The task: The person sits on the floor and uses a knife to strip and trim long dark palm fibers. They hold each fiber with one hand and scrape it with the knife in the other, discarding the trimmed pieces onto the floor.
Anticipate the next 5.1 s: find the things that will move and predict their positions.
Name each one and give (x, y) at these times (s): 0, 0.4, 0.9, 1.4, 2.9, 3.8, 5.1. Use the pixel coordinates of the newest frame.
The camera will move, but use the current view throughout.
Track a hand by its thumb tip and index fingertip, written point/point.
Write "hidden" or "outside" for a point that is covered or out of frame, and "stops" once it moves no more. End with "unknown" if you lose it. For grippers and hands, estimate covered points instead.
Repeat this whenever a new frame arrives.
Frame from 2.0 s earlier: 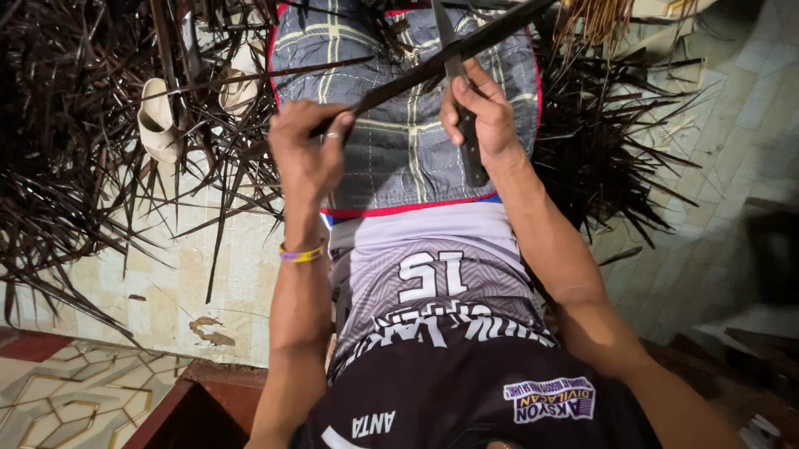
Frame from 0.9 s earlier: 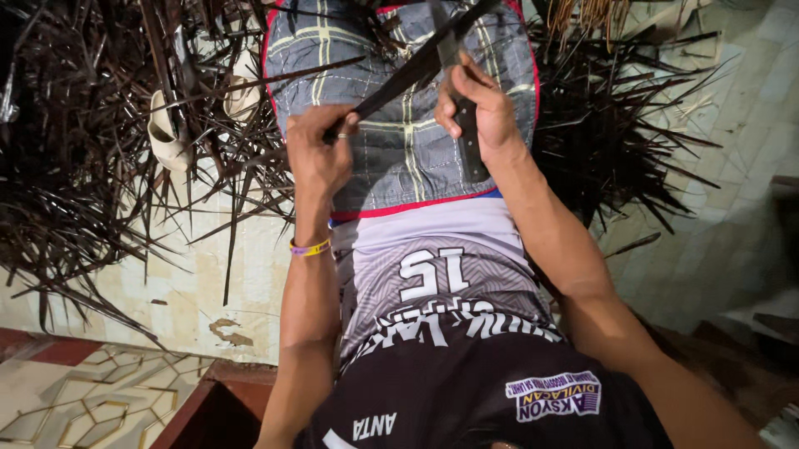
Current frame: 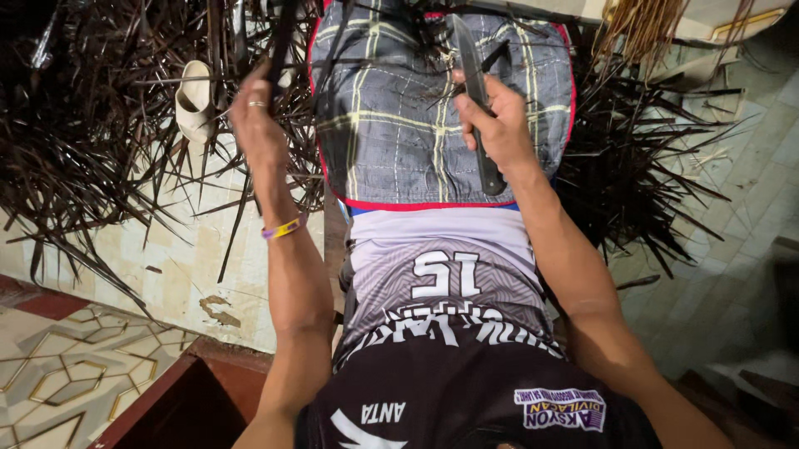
black-handled knife: (476, 100) (489, 101) (529, 96) (497, 109) (457, 135) (475, 107) (502, 94)
long dark palm leaf strip: (282, 44) (447, 102) (500, 75) (436, 35) (473, 77) (493, 71) (455, 81)
left hand: (257, 84)/(269, 62) (426, 120)/(430, 88) (330, 144)/(337, 110) (403, 99)/(407, 81) (427, 128)/(427, 138) (439, 105)/(445, 113) (363, 115)/(365, 125)
right hand: (456, 100)/(453, 77) (473, 113)/(458, 88) (522, 65)/(523, 98) (504, 94)/(480, 121) (452, 126)/(435, 118) (472, 97)/(453, 88) (506, 73)/(490, 56)

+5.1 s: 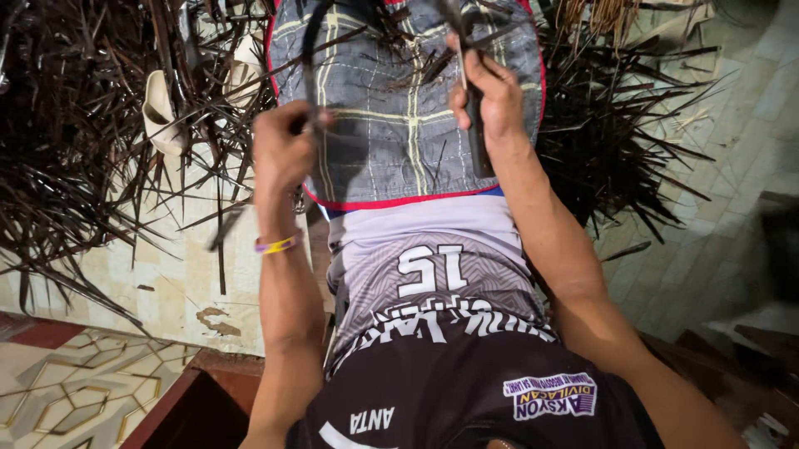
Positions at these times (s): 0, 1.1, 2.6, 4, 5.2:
black-handled knife: (468, 81) (475, 82) (438, 101) (429, 128) (502, 88)
long dark palm leaf strip: (418, 72) (368, 86) (427, 85) (399, 73) (389, 97)
left hand: (328, 116)/(331, 126) (229, 140)/(232, 139) (385, 116)/(384, 132) (340, 103)/(347, 114) (253, 156)/(254, 160)
right hand: (469, 59)/(452, 42) (480, 51)/(461, 35) (439, 97)/(420, 81) (414, 117)/(396, 74) (511, 45)/(490, 21)

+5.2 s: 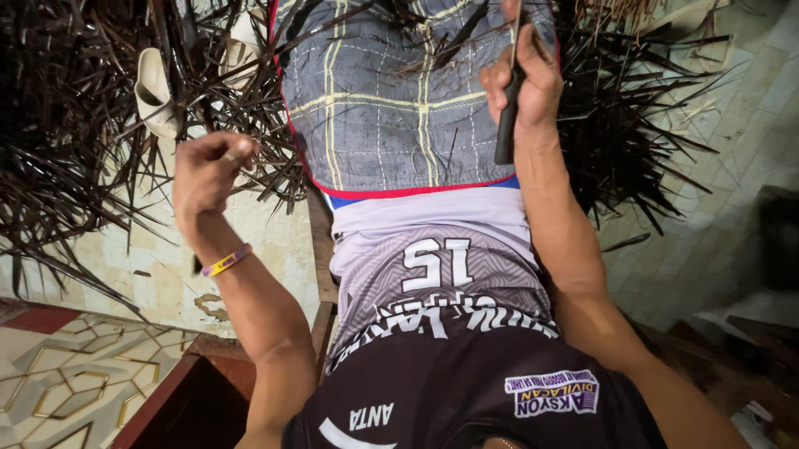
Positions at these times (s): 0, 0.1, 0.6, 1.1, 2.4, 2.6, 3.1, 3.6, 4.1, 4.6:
black-handled knife: (513, 75) (517, 73) (501, 71) (489, 84) (491, 75) (484, 79) (478, 73) (462, 85) (423, 138) (452, 92)
long dark palm leaf strip: (393, 82) (374, 85) (366, 60) (351, 14) hidden hidden (429, 75) (414, 83) stops
left hand: (252, 142)/(252, 146) (231, 148)/(231, 149) (79, 42)/(89, 71) (237, 71)/(241, 56) (373, 181)/(380, 197) (366, 176)/(358, 173) (365, 136)/(373, 129) (365, 124)/(376, 120) (369, 121)/(372, 129) (322, 153)/(326, 155)
right hand: (525, 30)/(503, 3) (534, 28)/outside (511, 34)/(482, 14) (476, 56)/(464, 29) (481, 53)/(485, 18) (465, 54)/(473, 24) (462, 49)/(478, 13) (460, 52)/(451, 55) (399, 122)/(379, 99) (444, 79)/(440, 88)

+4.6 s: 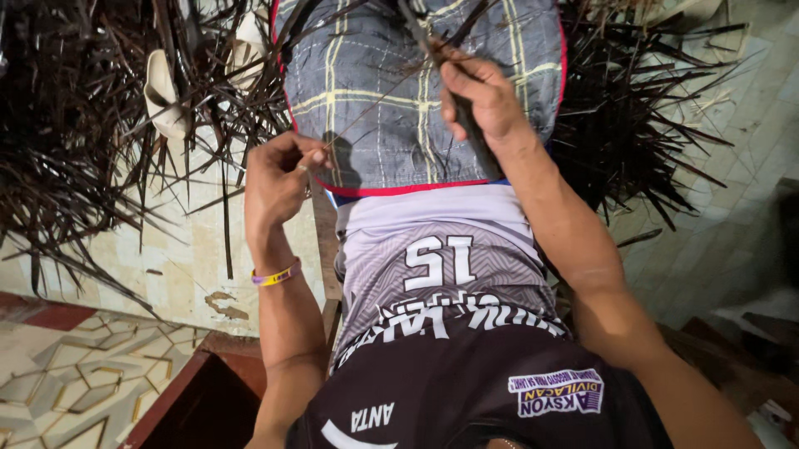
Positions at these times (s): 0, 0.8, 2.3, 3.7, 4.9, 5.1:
black-handled knife: (452, 87) (466, 86) (473, 78) (488, 75) (434, 132) (482, 92)
long dark palm leaf strip: (418, 77) (433, 65) (418, 77) (386, 52) (441, 63) (439, 51)
left hand: (322, 152)/(326, 154) (361, 126)/(364, 128) (327, 145)/(336, 149) (312, 142)/(323, 145) (378, 114)/(387, 126) (364, 124)/(370, 136)
right hand: (443, 75)/(440, 84) (461, 63)/(441, 47) (465, 50)/(464, 13) (490, 34)/(476, 31) (416, 112)/(396, 83) (470, 63)/(452, 48)

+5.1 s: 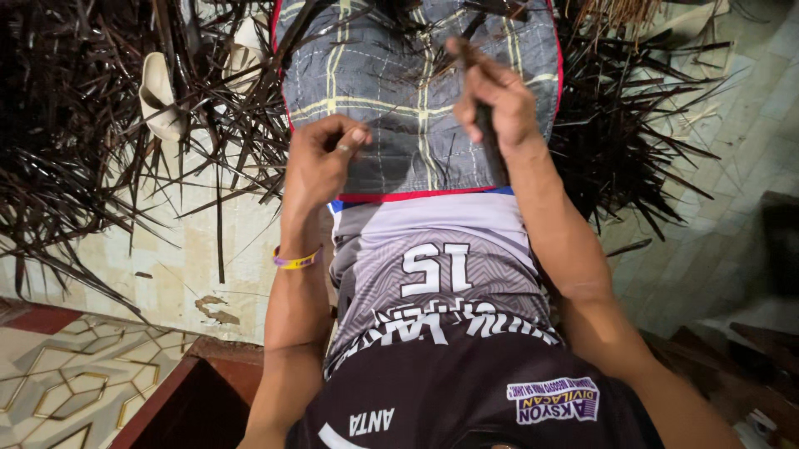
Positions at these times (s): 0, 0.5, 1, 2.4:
black-handled knife: (478, 102) (451, 98) (450, 108) (448, 117)
long dark palm leaf strip: (437, 62) (422, 67) (410, 72) (445, 57)
left hand: (363, 131)/(368, 144) (362, 123)/(366, 134) (345, 139)/(347, 147) (378, 123)/(384, 131)
right hand: (467, 74)/(450, 59) (447, 91)/(423, 62) (442, 94)/(441, 96) (440, 101)/(428, 77)

